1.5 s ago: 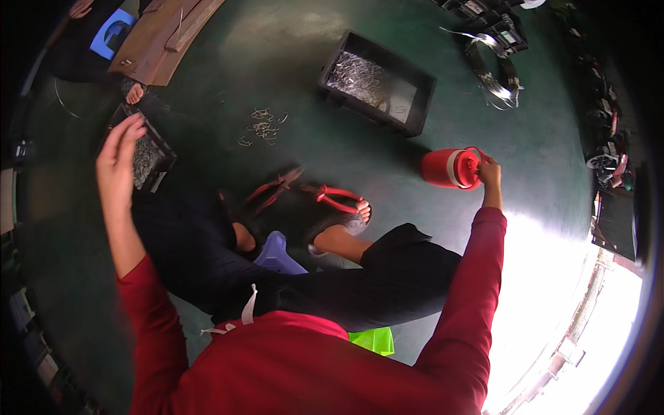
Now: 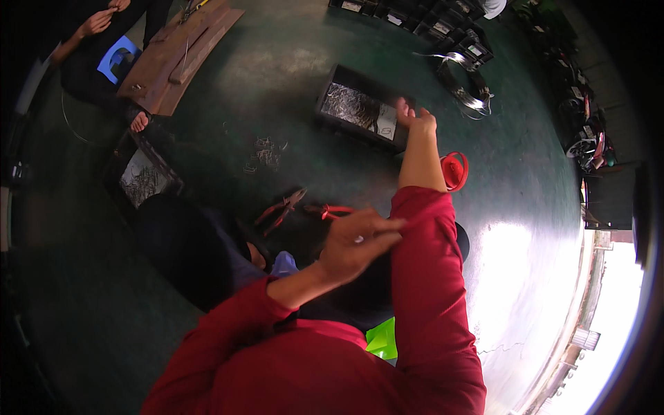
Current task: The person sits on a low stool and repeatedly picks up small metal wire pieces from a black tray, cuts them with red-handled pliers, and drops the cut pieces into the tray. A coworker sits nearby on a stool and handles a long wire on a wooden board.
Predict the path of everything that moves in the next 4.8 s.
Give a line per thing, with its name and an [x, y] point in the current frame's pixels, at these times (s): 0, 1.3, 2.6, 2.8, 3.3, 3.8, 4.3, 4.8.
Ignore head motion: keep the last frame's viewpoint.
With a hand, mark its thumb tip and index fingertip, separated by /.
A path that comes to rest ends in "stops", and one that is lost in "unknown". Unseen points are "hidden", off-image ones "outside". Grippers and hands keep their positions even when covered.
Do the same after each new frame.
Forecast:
left hand: [399, 240]/[404, 225] [231, 144]/[230, 144] [414, 185]/[410, 179] [389, 148]/[384, 151] [380, 165]/[377, 153] [339, 135]/[334, 145] [362, 170]/[353, 169] [385, 195]/[401, 191]
right hand: [420, 100]/[412, 101] [190, 275]/[207, 269] [381, 125]/[385, 127] [364, 110]/[362, 114] [378, 103]/[373, 106] [319, 169]/[329, 159] [336, 152]/[337, 149] [348, 142]/[354, 139]

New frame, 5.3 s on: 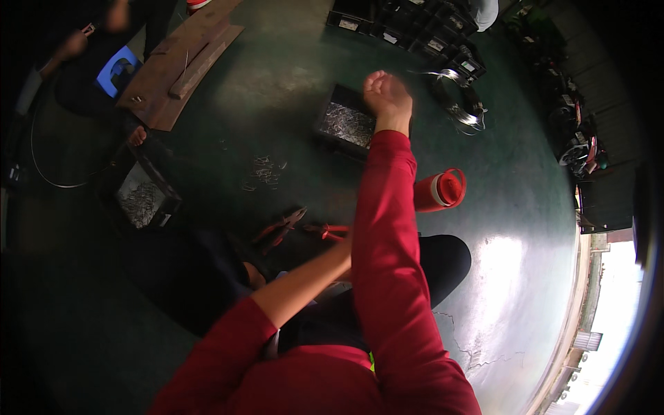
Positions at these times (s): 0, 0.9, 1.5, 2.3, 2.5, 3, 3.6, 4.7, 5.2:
red-handled cutting pliers: [329, 231] [329, 231] [329, 231] [313, 212] [315, 217] [326, 220] [304, 154] [314, 39] [279, 73]
small bent wire piece: hidden hidden hidden [224, 142] [221, 142] [225, 149] [235, 136] [268, 110] [275, 115]
left hand: [372, 195]/[366, 177] outside/[406, 412] [417, 341]/[437, 326] [231, 153]/[233, 152] [223, 143]/[219, 144] [228, 153]/[223, 147] [234, 137]/[231, 136] [259, 116]/[270, 125] [269, 121]/[283, 124]
right hand: [397, 79]/[392, 74] [423, 130]/[420, 133] [483, 120]/[486, 122] [343, 252]/[343, 225] [344, 258]/[342, 232] [357, 254]/[356, 240] [337, 213]/[334, 221] [325, 173]/[317, 160] [321, 193]/[312, 175]

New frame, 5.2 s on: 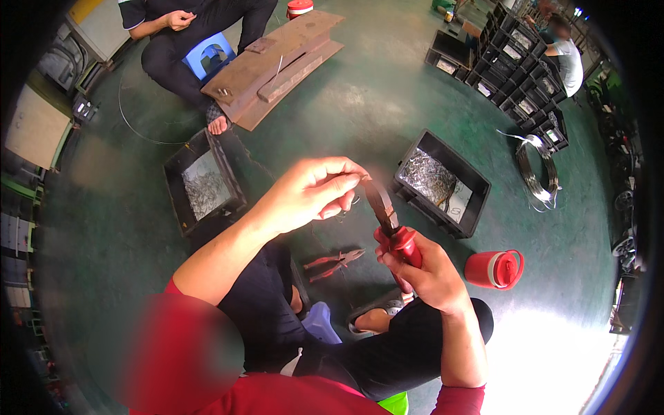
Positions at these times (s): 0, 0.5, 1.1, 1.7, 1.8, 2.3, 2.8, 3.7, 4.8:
red-handled cutting pliers: [397, 237] [386, 235] [379, 231] [365, 232] [367, 231] [369, 241] [376, 242] [337, 224] [292, 210]
small bent wire piece: [364, 177] [365, 180] [367, 188] [359, 196] [360, 196] [369, 192] [370, 193] [370, 205] [372, 188]
left hand: [356, 178]/[370, 183] [355, 180]/[372, 180] [356, 191]/[367, 193] [355, 190]/[368, 197] [355, 190]/[368, 198] [363, 192]/[378, 196] [362, 193]/[381, 198] [359, 210]/[372, 212] [363, 198]/[373, 201]
right hand: [386, 260]/[383, 238] [386, 260]/[383, 239] [397, 255]/[398, 232] [422, 244]/[418, 220] [423, 240]/[421, 217] [393, 265]/[388, 241] [394, 264]/[391, 245] [396, 257]/[400, 244] [398, 232]/[402, 218]

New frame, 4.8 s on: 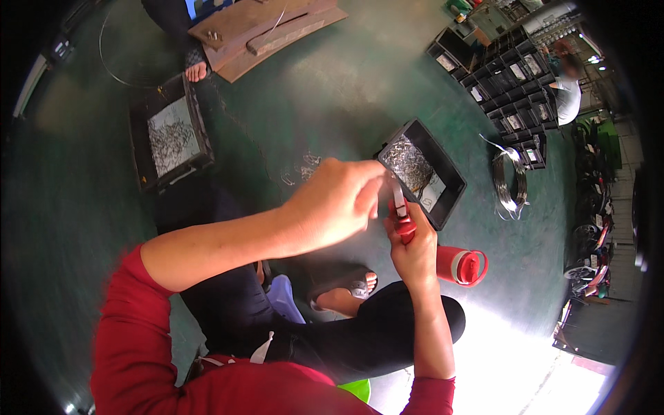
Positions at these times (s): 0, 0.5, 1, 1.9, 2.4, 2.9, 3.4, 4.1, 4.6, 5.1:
red-handled cutting pliers: [403, 219] [379, 234] [389, 234] [401, 223] [399, 219] [391, 256] [388, 279] [424, 257] [447, 211] [403, 216]
small bent wire piece: [389, 174] [386, 136] [396, 157] [390, 172] [389, 173] [383, 146] hidden hidden hidden hidden
small bent wire piece: hidden hidden hidden hidden hidden hidden hidden [364, 156] [412, 129] [388, 145]
left hand: [372, 182]/[379, 186] [385, 136]/[397, 139] [389, 154]/[406, 153] [377, 178]/[392, 176] [377, 178]/[391, 177] [380, 141]/[372, 146] [413, 131]/[411, 130] [363, 157]/[360, 157] [406, 130]/[411, 133] [377, 142]/[386, 149]
right hand: [390, 220]/[398, 207] [377, 258]/[347, 234] [393, 254]/[352, 239] [389, 233]/[397, 216] [394, 227]/[400, 210] [397, 269]/[403, 254] [394, 289]/[403, 278] [426, 270]/[431, 255] [434, 235]/[432, 215] [390, 237]/[386, 218]

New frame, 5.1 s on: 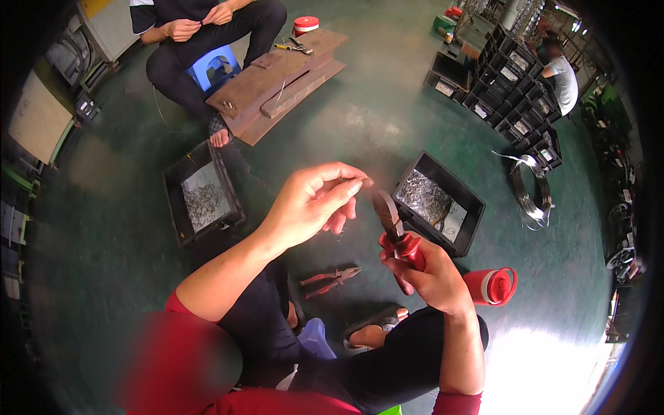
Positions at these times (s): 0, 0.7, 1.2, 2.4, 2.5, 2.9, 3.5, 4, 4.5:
red-handled cutting pliers: [400, 243] [400, 249] [404, 252] [412, 239] [413, 238] [400, 249] [392, 254] [410, 244] [407, 243]
small bent wire piece: [367, 183] [374, 199] [377, 200] [386, 204] [387, 204] [373, 172] [388, 187] [388, 195] [383, 199]
left hand: [356, 183]/[368, 187] [366, 199]/[380, 202] [369, 199]/[385, 202] [373, 217]/[385, 212] [374, 216]/[386, 212] [368, 175]/[381, 174] [376, 187]/[394, 181] [376, 192]/[386, 196] [374, 200]/[383, 201]
right hand: [389, 263]/[386, 247] [392, 269]/[389, 250] [394, 270]/[393, 256] [402, 242]/[408, 227] [404, 240]/[409, 226] [388, 265]/[382, 252] [387, 269]/[366, 257] [399, 254]/[407, 240] [401, 259]/[405, 238]

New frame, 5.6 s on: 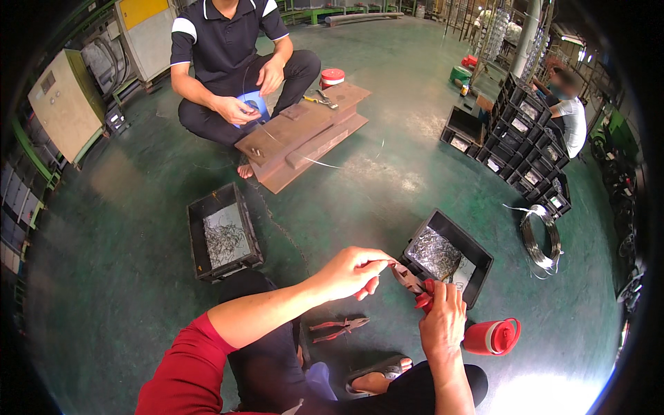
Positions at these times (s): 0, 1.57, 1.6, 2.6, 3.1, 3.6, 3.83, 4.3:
red-handled cutting pliers: [423, 294] [425, 309] [425, 309] [426, 307] [417, 311] [421, 304] [415, 302] [414, 303]
small bent wire piece: [392, 264] [396, 276] [396, 276] [397, 272] [390, 249] [393, 247] [396, 254] [399, 262]
left hand: [386, 262]/[394, 268] [388, 279]/[395, 273] [388, 279]/[395, 273] [386, 274]/[393, 269] [386, 252]/[390, 252] [388, 249]/[395, 252] [389, 255]/[396, 254] [391, 262]/[399, 263]
right hand: [425, 301]/[433, 288] [429, 325]/[432, 303] [430, 325]/[432, 303] [429, 322]/[431, 298] [407, 327]/[407, 312] [407, 318]/[406, 304] stops

